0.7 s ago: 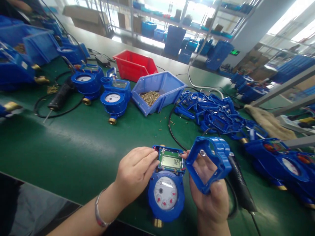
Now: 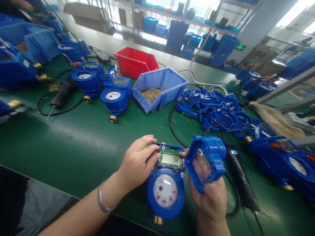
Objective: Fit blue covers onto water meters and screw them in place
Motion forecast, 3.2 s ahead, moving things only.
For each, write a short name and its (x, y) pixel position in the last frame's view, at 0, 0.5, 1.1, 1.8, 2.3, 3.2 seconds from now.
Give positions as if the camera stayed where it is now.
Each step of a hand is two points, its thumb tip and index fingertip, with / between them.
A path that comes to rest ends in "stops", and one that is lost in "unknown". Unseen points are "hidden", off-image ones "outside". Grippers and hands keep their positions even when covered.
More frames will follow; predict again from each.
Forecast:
blue meter cover with window: (205, 162) (191, 157) (168, 156) (169, 156) (171, 156) (170, 158)
left hand: (157, 152)/(159, 148) (160, 153)/(161, 148) (163, 167)/(163, 146) (160, 167)/(157, 145) (163, 156)/(162, 143) (168, 163)/(160, 144)
right hand: (208, 180)/(198, 150) (188, 175)/(194, 146) (168, 168)/(166, 143) (169, 167)/(166, 143) (172, 169)/(169, 147) (177, 173)/(173, 147)

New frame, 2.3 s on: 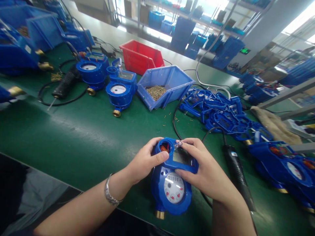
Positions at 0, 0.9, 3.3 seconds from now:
left hand: (170, 153)/(167, 141) (172, 161)/(164, 142) outside
right hand: (177, 167)/(174, 145) (182, 171)/(179, 145) unknown

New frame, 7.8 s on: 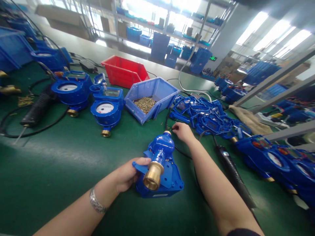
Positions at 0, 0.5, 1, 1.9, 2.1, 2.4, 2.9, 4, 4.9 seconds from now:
blue water meter with brass fittings: (159, 165) (160, 165) (159, 165) (160, 165) (160, 165) (160, 164) (159, 163) (163, 169) (176, 177)
blue meter cover with window: (159, 193) (159, 193) (159, 194) (159, 194) (159, 194) (159, 193) (148, 193) (164, 199) hidden
black corded electric screwdriver: (234, 176) (234, 176) (234, 176) (234, 176) (234, 176) (234, 176) (234, 176) (254, 169) (269, 142)
left hand: (153, 160)/(156, 166) (154, 161)/(154, 167) (154, 162)/(154, 165) (155, 166)/(155, 166) (154, 164)/(155, 166) (154, 163)/(155, 167) (156, 162)/(158, 166) (159, 165)/(161, 168) (170, 175)/(178, 177)
right hand: (173, 129)/(173, 128) (166, 130)/(169, 129) (181, 141)/(179, 140) (178, 147)/(179, 145) (174, 131)/(174, 132) (173, 130)/(174, 132) (166, 193)/(161, 199) (247, 161)/(251, 155) (248, 148)/(258, 134)

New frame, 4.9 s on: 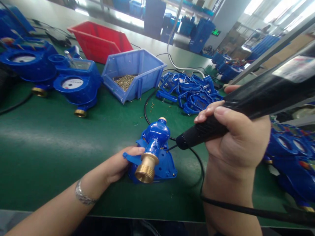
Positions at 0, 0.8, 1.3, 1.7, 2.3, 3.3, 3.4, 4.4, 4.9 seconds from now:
blue water meter with brass fittings: (154, 151) (154, 144) (153, 153) (154, 164) (156, 161) (148, 170) (147, 170) (159, 177) (153, 163)
blue meter cover with window: hidden hidden hidden hidden hidden (145, 185) (145, 184) (160, 187) hidden
black corded electric screwdriver: (246, 105) (210, 110) (211, 120) hidden (247, 175) hidden hidden hidden hidden
left hand: (147, 149)/(156, 151) (151, 150)/(157, 148) (152, 153)/(157, 151) (151, 153)/(156, 153) (149, 159)/(152, 149) (147, 156)/(154, 150) (146, 156)/(154, 149) (161, 161)/(165, 154) (159, 161)/(161, 153)
right hand: (216, 108)/(230, 90) (185, 123)/(195, 113) (188, 125)/(197, 110) (286, 151)/outside (213, 165)/(224, 149) unknown

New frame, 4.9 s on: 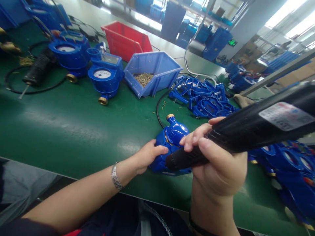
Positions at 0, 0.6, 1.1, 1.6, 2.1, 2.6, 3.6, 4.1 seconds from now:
blue water meter with brass fittings: (172, 144) (171, 140) (175, 147) (175, 147) (175, 147) (176, 151) (172, 149) (166, 146)
black corded electric screwdriver: (239, 131) (226, 126) (250, 132) (251, 133) (243, 135) (256, 141) (235, 113) (213, 110)
small brass screw: hidden hidden (155, 112) (162, 125) hidden hidden hidden hidden
left hand: (170, 150)/(171, 146) (169, 150)/(169, 144) (153, 112)/(153, 112) (161, 123)/(159, 126) (173, 141)/(164, 145) (170, 141)/(164, 135) (168, 152)/(167, 144) (170, 156)/(169, 143)
right hand: (197, 139)/(211, 122) (193, 138)/(205, 119) (195, 140)/(210, 121) (197, 142)/(211, 121) (206, 143)/(220, 116) (284, 123)/(307, 102) (215, 104)/(239, 96) (192, 114)/(207, 109)

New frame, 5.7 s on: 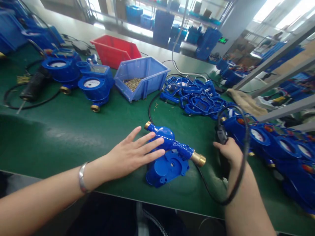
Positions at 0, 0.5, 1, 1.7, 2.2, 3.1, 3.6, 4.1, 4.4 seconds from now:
blue water meter with brass fittings: (168, 154) (172, 154) (162, 145) (142, 156) (144, 155) (150, 152) (152, 155) stops
blue meter cover with window: hidden hidden (167, 149) (140, 135) (143, 135) (154, 130) (155, 130) (153, 131) (152, 132)
left hand: (144, 155)/(163, 152) (161, 159)/(175, 155) (149, 157)/(154, 139) (140, 150)/(145, 146) (138, 149)/(141, 142) (136, 180)/(149, 148) (139, 181)/(152, 151) (141, 184)/(156, 157) (144, 184)/(155, 158)

